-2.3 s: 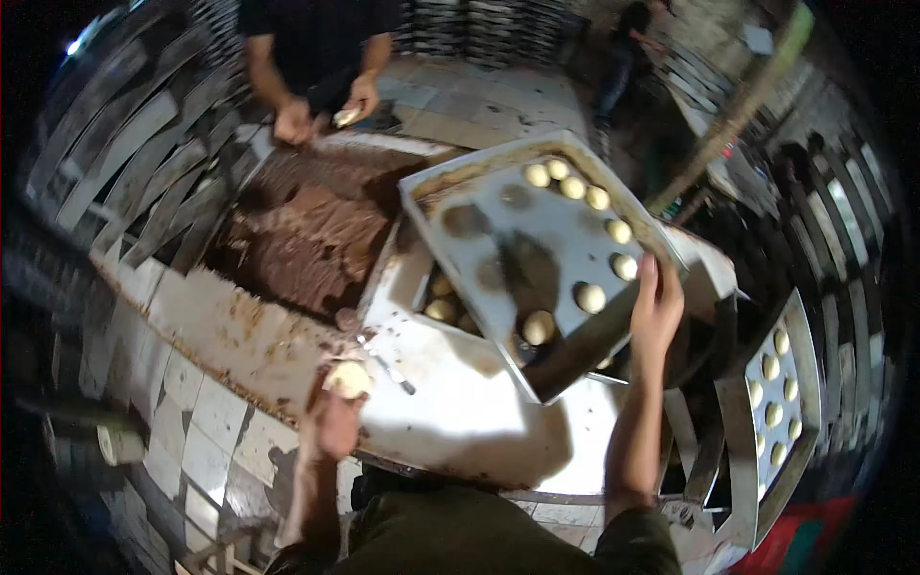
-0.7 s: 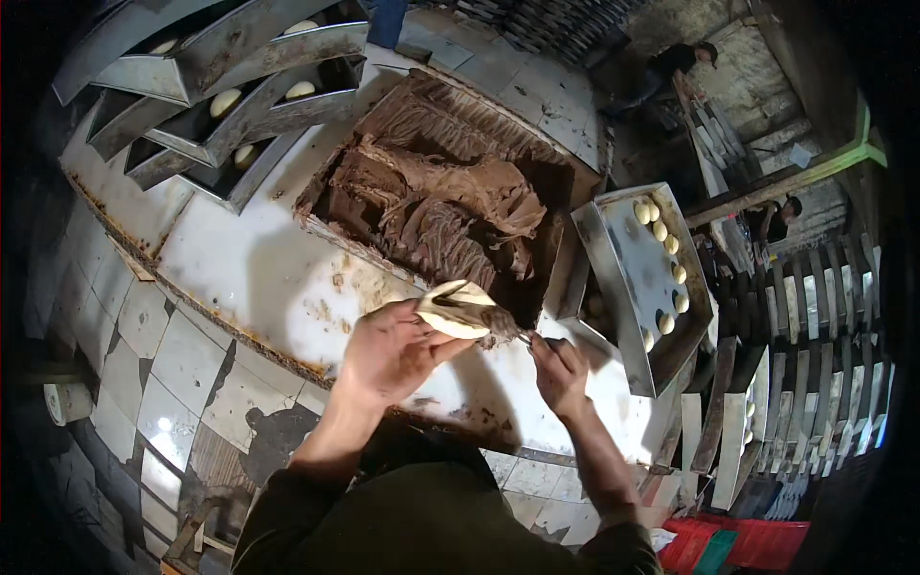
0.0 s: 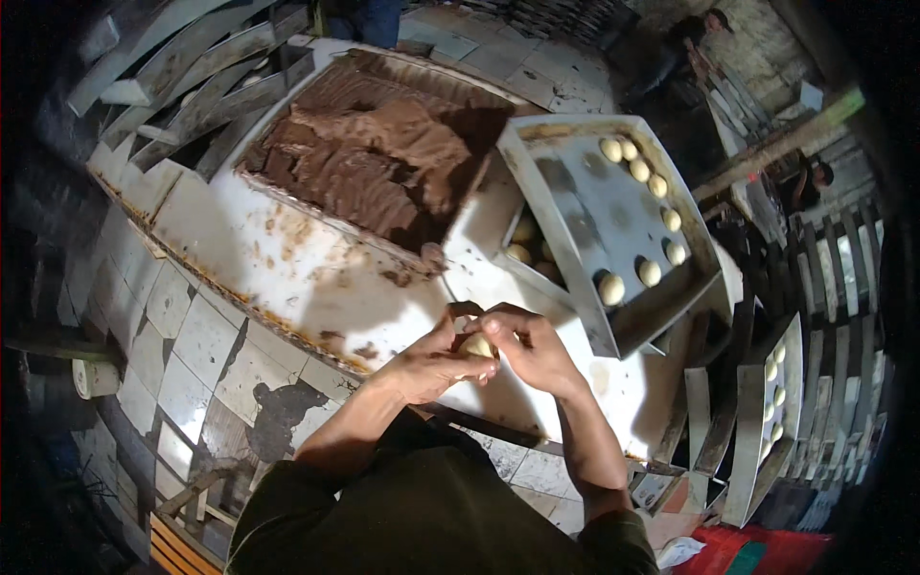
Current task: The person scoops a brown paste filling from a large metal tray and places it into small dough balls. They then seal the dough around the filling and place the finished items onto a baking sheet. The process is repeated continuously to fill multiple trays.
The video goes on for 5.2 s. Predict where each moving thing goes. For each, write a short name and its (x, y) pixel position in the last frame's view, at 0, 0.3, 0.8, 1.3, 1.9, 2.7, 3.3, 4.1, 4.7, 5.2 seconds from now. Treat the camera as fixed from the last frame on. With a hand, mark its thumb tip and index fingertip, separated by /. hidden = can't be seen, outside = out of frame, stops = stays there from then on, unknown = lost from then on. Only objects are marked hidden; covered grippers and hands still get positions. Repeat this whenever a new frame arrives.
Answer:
metal spoon: (447, 289) (447, 289) (447, 289) (447, 289) (447, 289) (447, 289) (442, 284) (424, 209) (451, 293) (455, 309)
dough ball: (477, 346) (491, 349) (505, 345) hidden hidden (583, 230) stops
dough ball: (611, 149) (611, 149) (611, 149) (611, 149) (611, 149) (414, 277) (366, 319) (339, 261) (375, 291) (553, 380)
left hand: (484, 355)/(479, 309) (498, 342)/(487, 315) (510, 371)/(507, 296) (440, 332)/(447, 255) (632, 191)/(635, 177) (398, 291)/(400, 259) (372, 338)/(377, 318) (329, 251)/(350, 249) (363, 293)/(381, 262) (539, 375)/(555, 362)
right hand: (491, 325)/(484, 319) (516, 417)/(520, 397) (517, 350)/(517, 342) (498, 360)/(501, 354) (522, 420)/(524, 399) (613, 212)/(614, 209) (445, 305)/(458, 290) (438, 222)/(444, 219) (456, 309)/(459, 297) (570, 407)/(596, 389)

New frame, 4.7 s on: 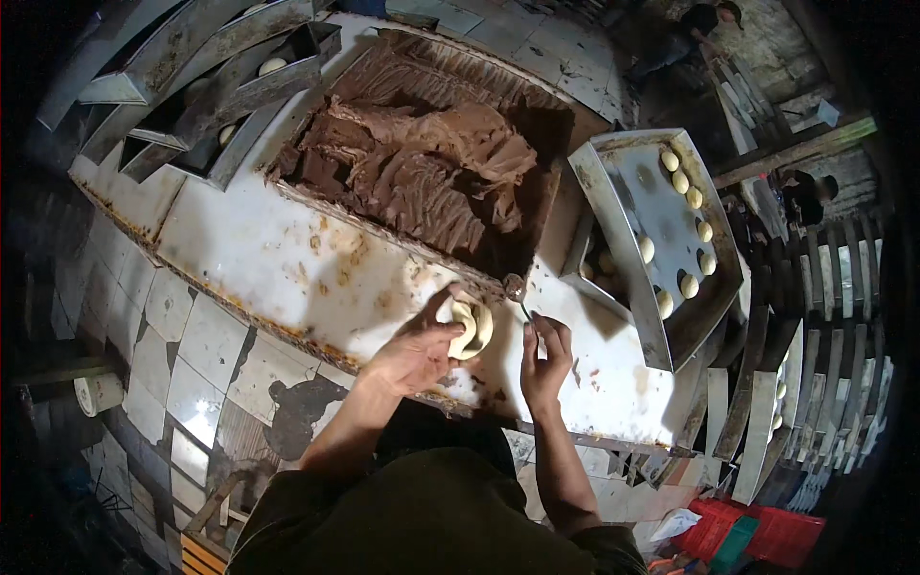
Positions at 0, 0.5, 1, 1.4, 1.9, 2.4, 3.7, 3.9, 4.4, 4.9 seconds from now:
metal spoon: (526, 312) (528, 326) (528, 326) (528, 326) (528, 326) (528, 326) (528, 326) (528, 326) (522, 309) (507, 306)
dough ball: (469, 326) (614, 391) (640, 388) (638, 393) hidden hidden (667, 228) (674, 234) stops
dough ball: (680, 181) (680, 181) (680, 181) (680, 181) (680, 181) (680, 181) (453, 397) (497, 409) (520, 404) (510, 349)
left hand: (458, 330)/(460, 286) (612, 391)/(622, 377) (640, 390)/(647, 373) (627, 377)/(636, 367) (642, 405)/(661, 369) (635, 264)/(648, 251) (450, 411)/(454, 395) (494, 414)/(490, 389) (495, 391)/(522, 375) (504, 376)/(489, 318)
right hand: (534, 330)/(537, 318) (636, 417)/(658, 401) (653, 434)/(645, 419) (653, 435)/(642, 414) (619, 375)/(618, 372) (628, 373)/(624, 376) (672, 210)/(681, 208) (692, 212)/(679, 215) (537, 326)/(549, 300) (558, 241)/(555, 240)

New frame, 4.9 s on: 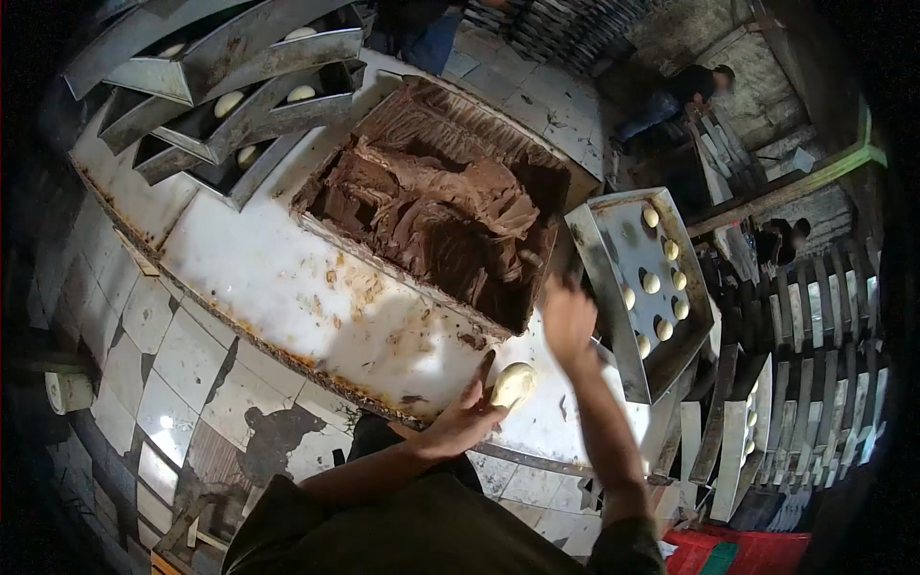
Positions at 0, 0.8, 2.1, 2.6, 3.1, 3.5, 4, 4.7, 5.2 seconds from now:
metal spoon: (510, 349) (490, 343) (516, 378) (516, 378) (516, 378) (516, 378) (516, 378) (539, 292) (537, 241)
dough ball: (513, 387) (451, 331) (631, 431) (618, 449) (604, 464) (701, 269) (670, 270) stops
dough ball: (678, 280) (678, 280) (678, 280) (678, 280) (696, 272) (613, 286) (609, 404) (526, 396) (476, 388)
left hand: (507, 410)/(493, 359) (410, 313)/(455, 315) (628, 443)/(636, 426) (687, 300)/(686, 286) (702, 276)/(701, 271) (618, 282)/(611, 260) (589, 419)/(587, 392) (529, 418)/(512, 365) (476, 388)/(484, 381)
right hand: (556, 292)/(552, 291) (508, 360)/(495, 348) (633, 452)/(636, 442) (620, 444)/(626, 438) (600, 477)/(604, 463) (703, 260)/(703, 262) (661, 403)/(653, 379) (544, 323)/(546, 322) (557, 253)/(553, 246)

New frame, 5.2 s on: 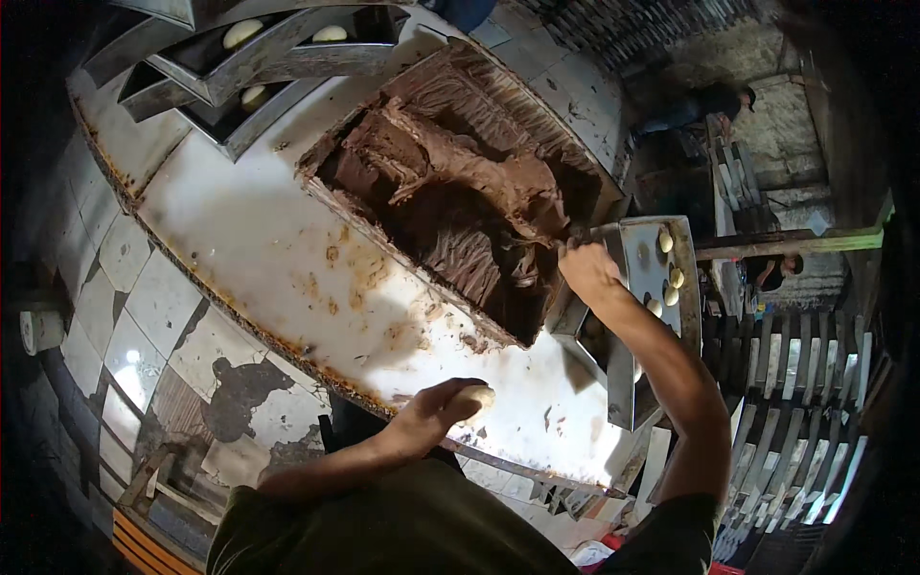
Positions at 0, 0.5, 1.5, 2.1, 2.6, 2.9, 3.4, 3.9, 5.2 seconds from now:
metal spoon: (555, 244) (537, 353) (518, 382) (518, 382) (518, 382) (518, 382) (518, 382) (518, 382) (598, 258)
dough ball: (476, 398) (494, 333) (562, 430) (620, 462) (601, 434) (621, 406) (655, 349) (689, 275) (627, 263)
dough ball: (666, 240) (666, 240) (666, 240) (666, 240) (666, 240) (666, 240) (649, 234) (630, 308) (508, 403)
left hand: (479, 402)/(484, 391) (459, 309)/(507, 321) (551, 418)/(563, 407) (625, 463)/(621, 454) (594, 444)/(612, 425) (660, 374)/(668, 359) (650, 239)/(654, 235) (622, 315)/(630, 277) (514, 425)/(518, 381)
right hand: (572, 262)/(569, 252) (567, 368)/(563, 358) (567, 459)/(578, 447) (613, 486)/(632, 471) (625, 436)/(623, 433) (583, 453)/(587, 449) (571, 460)/(582, 447) (695, 279)/(692, 274) (579, 292)/(579, 289)

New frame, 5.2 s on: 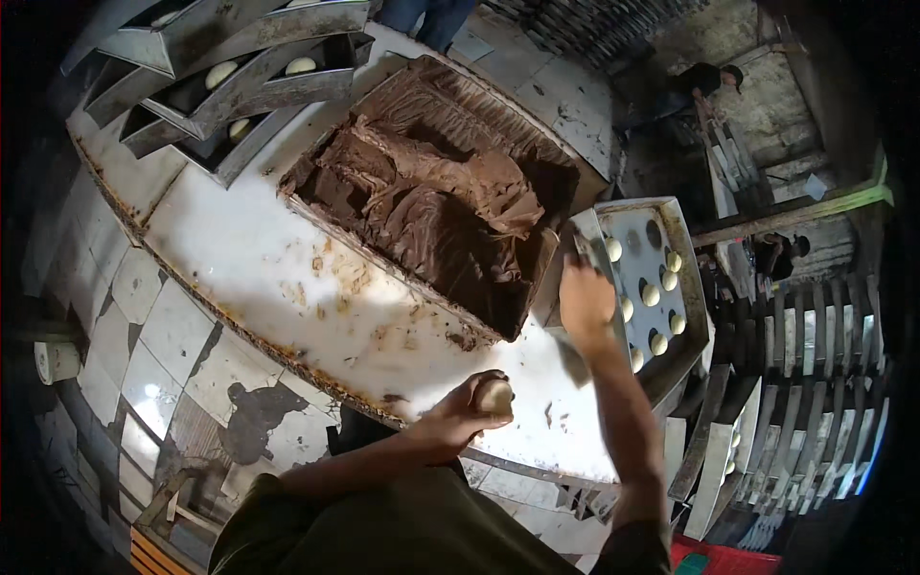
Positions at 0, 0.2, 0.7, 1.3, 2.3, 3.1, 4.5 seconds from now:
metal spoon: (579, 247) (544, 250) (514, 356) (505, 361) (560, 399) hidden (496, 359)
dough ball: (493, 397) (460, 398) (460, 317) (445, 340) (627, 441) hidden (638, 242)
dough ball: (673, 260) (673, 260) (673, 260) (673, 260) (673, 260) (665, 256) (502, 428)
left hand: (501, 418)/(504, 375) (470, 393)/(475, 379) (435, 299)/(464, 304) (438, 347)/(455, 328) (622, 454)/(632, 433) (663, 255)/(668, 248) (506, 442)/(499, 416)
right hand: (564, 283)/(565, 281) (553, 276)/(556, 278) (521, 366)/(522, 364) (519, 369)/(526, 354) (624, 450)/(626, 444) (584, 458)/(594, 445) (508, 365)/(529, 348)

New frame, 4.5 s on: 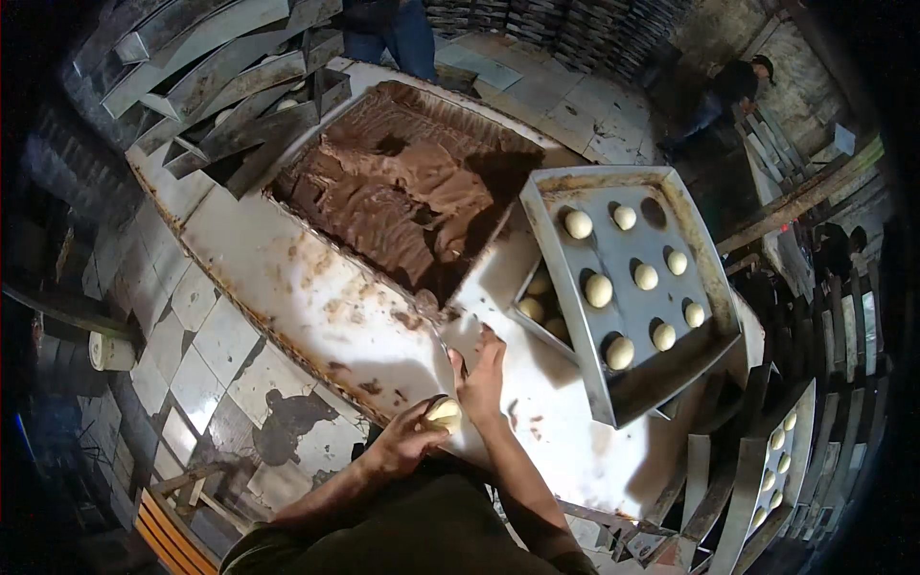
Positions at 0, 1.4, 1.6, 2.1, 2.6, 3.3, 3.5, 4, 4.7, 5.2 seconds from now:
metal spoon: (441, 341) (430, 290) (439, 322) (453, 359) stops
metal baking tray: (630, 287) (630, 287) (630, 287) (630, 287) (630, 287) (630, 287) (630, 287) (630, 287) (622, 273) (671, 274)
dough ball: (444, 415) (401, 296) (361, 262) (444, 395) (601, 473) hidden hidden hidden (663, 189) (663, 189)
left hand: (444, 430)/(447, 405) (371, 286)/(402, 291) (324, 257)/(358, 252) (435, 388)/(458, 373) (608, 479)/(613, 461) (549, 465)/(558, 442) (548, 455)/(560, 435) (511, 387)/(530, 372) (563, 165)/(552, 154) (536, 166)/(559, 152)
right hand: (460, 351)/(482, 333) (447, 308)/(442, 296) (449, 337)/(446, 321) (456, 365)/(455, 368) (602, 495)/(616, 479) (604, 470)/(610, 467) (619, 443)/(619, 442) (733, 394)/(733, 378) (690, 395)/(703, 402) (685, 451)/(715, 420)

